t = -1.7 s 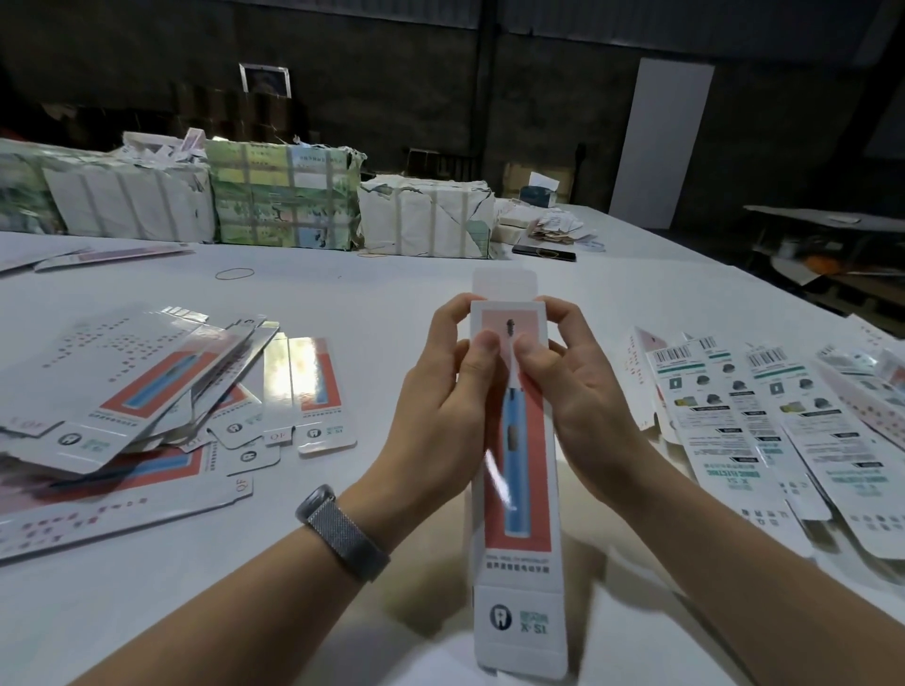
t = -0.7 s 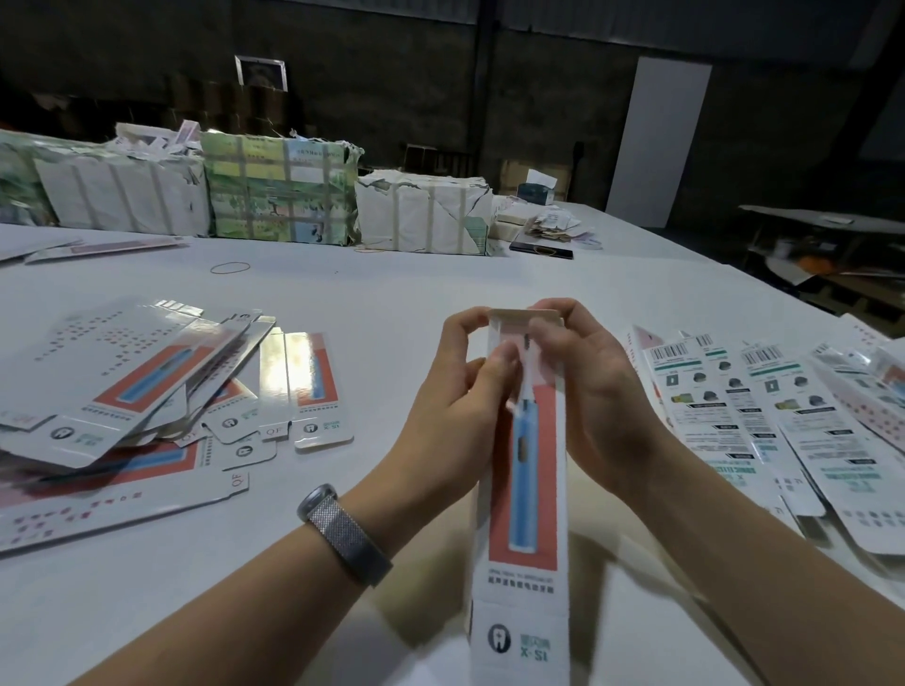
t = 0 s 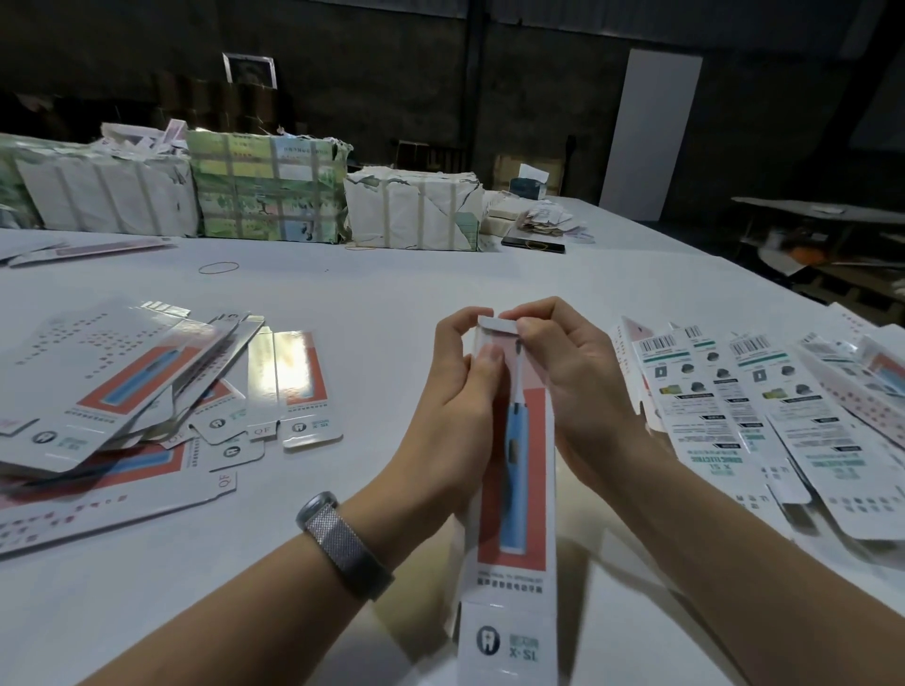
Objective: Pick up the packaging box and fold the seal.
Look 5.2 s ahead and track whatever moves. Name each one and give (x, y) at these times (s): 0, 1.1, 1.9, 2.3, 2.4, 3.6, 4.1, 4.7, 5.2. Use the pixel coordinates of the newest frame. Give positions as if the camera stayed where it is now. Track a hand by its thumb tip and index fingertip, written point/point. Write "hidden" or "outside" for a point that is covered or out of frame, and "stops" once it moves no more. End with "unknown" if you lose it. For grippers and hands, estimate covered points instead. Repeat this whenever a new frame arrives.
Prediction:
red and white toothbrush box: (513, 488) (512, 488) (515, 502) (504, 491) (495, 477) (549, 476) outside (881, 371) (881, 371)
red and white toothbrush box: (291, 385) (291, 385) (291, 385) (291, 385) (291, 385) (291, 385) (291, 385) (291, 385) (269, 372)
left hand: (494, 337)/(503, 313) (530, 353)/(507, 287) (535, 367)/(532, 299) (511, 339)/(513, 311) (491, 328)/(494, 302) (444, 280)/(481, 271) unknown
right hand: (510, 315)/(504, 333) (535, 309)/(520, 311) (528, 331)/(531, 335) (534, 305)/(507, 319) (548, 287)/(504, 289) (461, 366)/(499, 305) (891, 351)/(901, 364) (622, 293)/(612, 310) (483, 343)/(461, 352)

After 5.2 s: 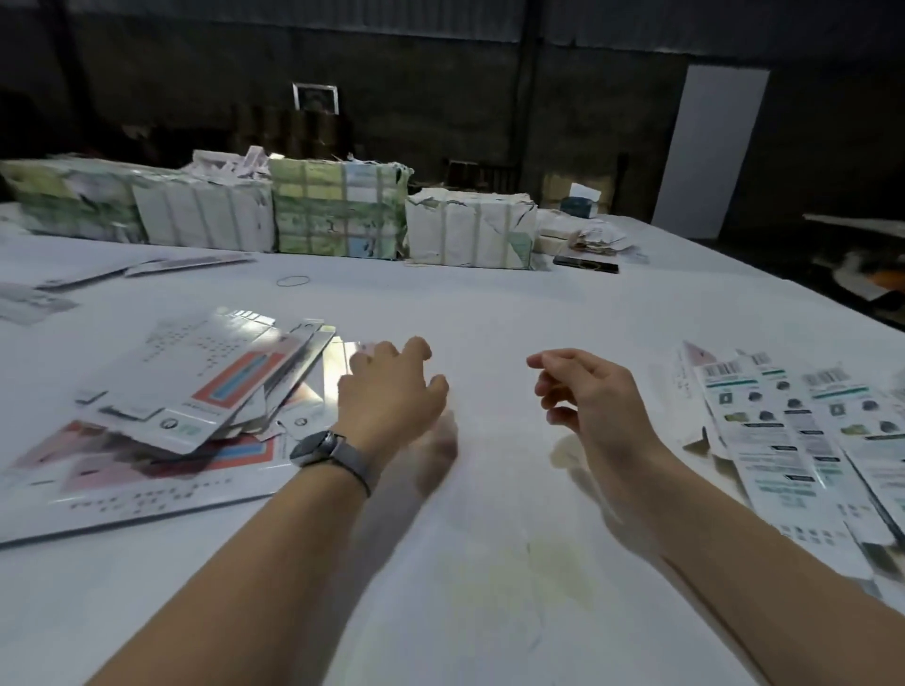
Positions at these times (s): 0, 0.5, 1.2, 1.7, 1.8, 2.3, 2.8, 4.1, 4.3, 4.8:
red and white toothbrush box: (346, 379) (442, 374) (521, 419) (548, 455) (569, 468) (555, 500) (575, 486) (537, 453) (541, 458) (549, 466)
left hand: (436, 376)/(424, 361) (439, 382)/(454, 328) (508, 314)/(575, 340) (554, 371)/(575, 341) (567, 371)/(581, 375) (571, 335)/(624, 387) (576, 351)/(640, 440) (548, 330)/(524, 284) (526, 328)/(518, 278) (541, 346)/(543, 312)
right hand: (545, 362)/(525, 369) (547, 360)/(530, 357) (528, 356)/(548, 296) (559, 343)/(587, 270) (558, 347)/(561, 286) (560, 324)/(582, 324) (579, 317)/(605, 308) (555, 360)/(565, 300) (556, 351)/(572, 293) (561, 357)/(552, 331)

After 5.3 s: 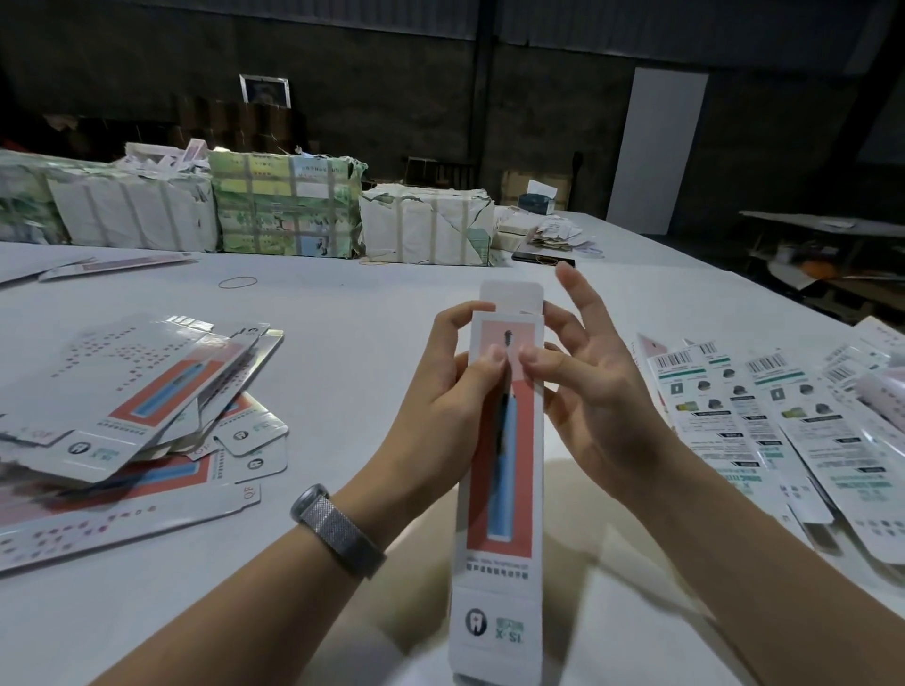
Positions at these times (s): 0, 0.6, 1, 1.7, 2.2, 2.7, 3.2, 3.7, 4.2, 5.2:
red and white toothbrush box: (502, 477) (503, 485) (507, 494) (510, 496) (504, 495) (497, 498) (521, 450) (633, 413) outside hidden
left hand: (502, 342)/(506, 312) (513, 349)/(502, 314) (527, 364)/(520, 312) (541, 372)/(529, 303) (536, 372)/(536, 314) (514, 365)/(515, 340) (505, 330)/(474, 306) (471, 307)/(494, 290) (449, 334)/(478, 342) (251, 399)/(243, 355)
right hand: (524, 348)/(550, 261) (518, 345)/(511, 326) (529, 336)/(519, 340) (546, 327)/(541, 340) (542, 332)/(538, 348) (546, 322)/(516, 342) (518, 317)/(494, 297) (557, 371)/(579, 302) (898, 429)/outside (458, 372)/(440, 381)

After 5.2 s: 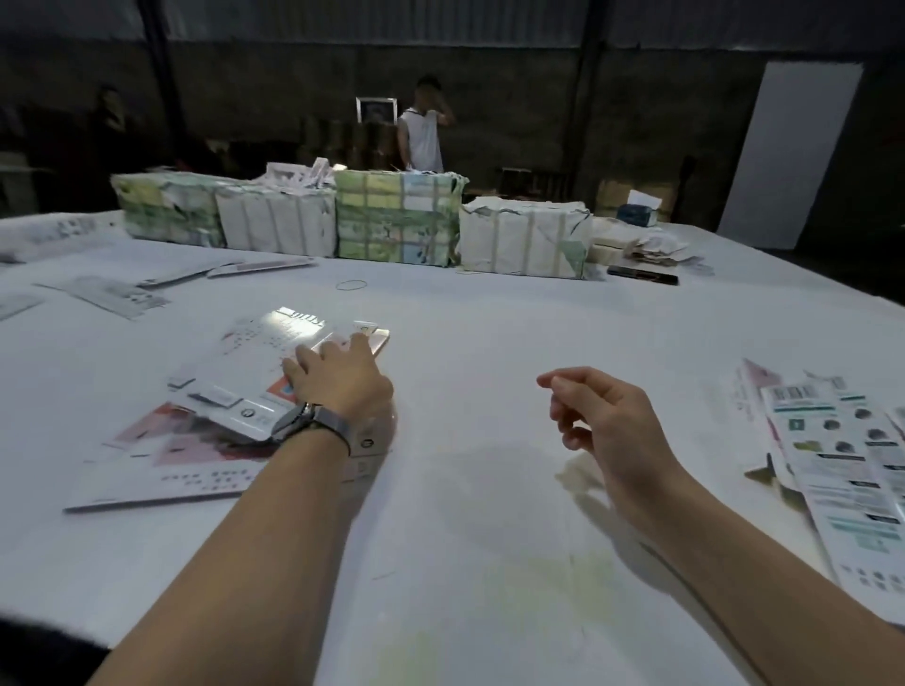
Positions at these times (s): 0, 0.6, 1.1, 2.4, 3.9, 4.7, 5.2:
red and white toothbrush box: (339, 375) (486, 340) (574, 424) (589, 480) (601, 458) (588, 487) (590, 491)
left hand: (364, 388)/(359, 349) (458, 301)/(476, 260) (554, 314)/(648, 332) (616, 355)/(664, 428) (597, 352)/(609, 359) (594, 357)/(600, 345) (600, 360)/(600, 340)
right hand: (553, 382)/(536, 389) (588, 355)/(575, 346) (612, 330)/(618, 297) (633, 324)/(647, 327) (631, 343)/(619, 309) (620, 356)/(601, 353) (623, 354)/(618, 332)

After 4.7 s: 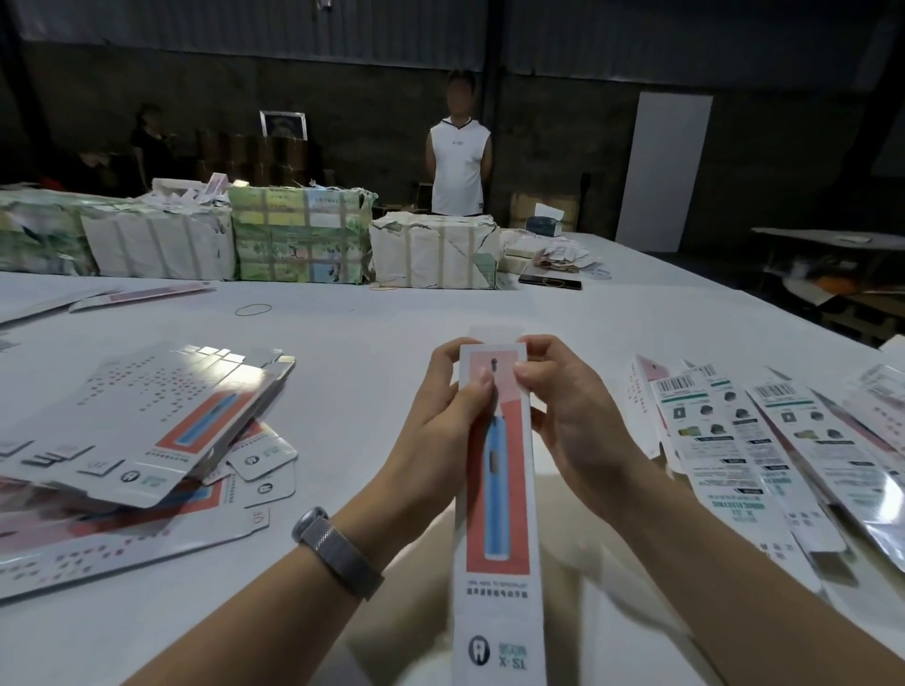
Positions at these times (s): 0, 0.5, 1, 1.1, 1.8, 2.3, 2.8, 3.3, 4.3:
red and white toothbrush box: (496, 502) (498, 507) (491, 516) (493, 523) (505, 524) (492, 526) (491, 517) (487, 506) (737, 454)
left hand: (491, 369)/(498, 357) (497, 372)/(497, 351) (502, 376)/(496, 352) (510, 388)/(509, 373) (516, 386)/(505, 334) (526, 397)/(510, 331) (509, 381)/(510, 348) (498, 362)/(489, 342) (462, 376)/(484, 372)
right hand: (516, 366)/(499, 364) (518, 364)/(513, 342) (510, 348)/(510, 369) (521, 346)/(526, 381) (516, 356)/(512, 359) (532, 353)/(523, 364) (539, 333)/(509, 347) (528, 344)/(506, 346) (708, 429)/(708, 411)

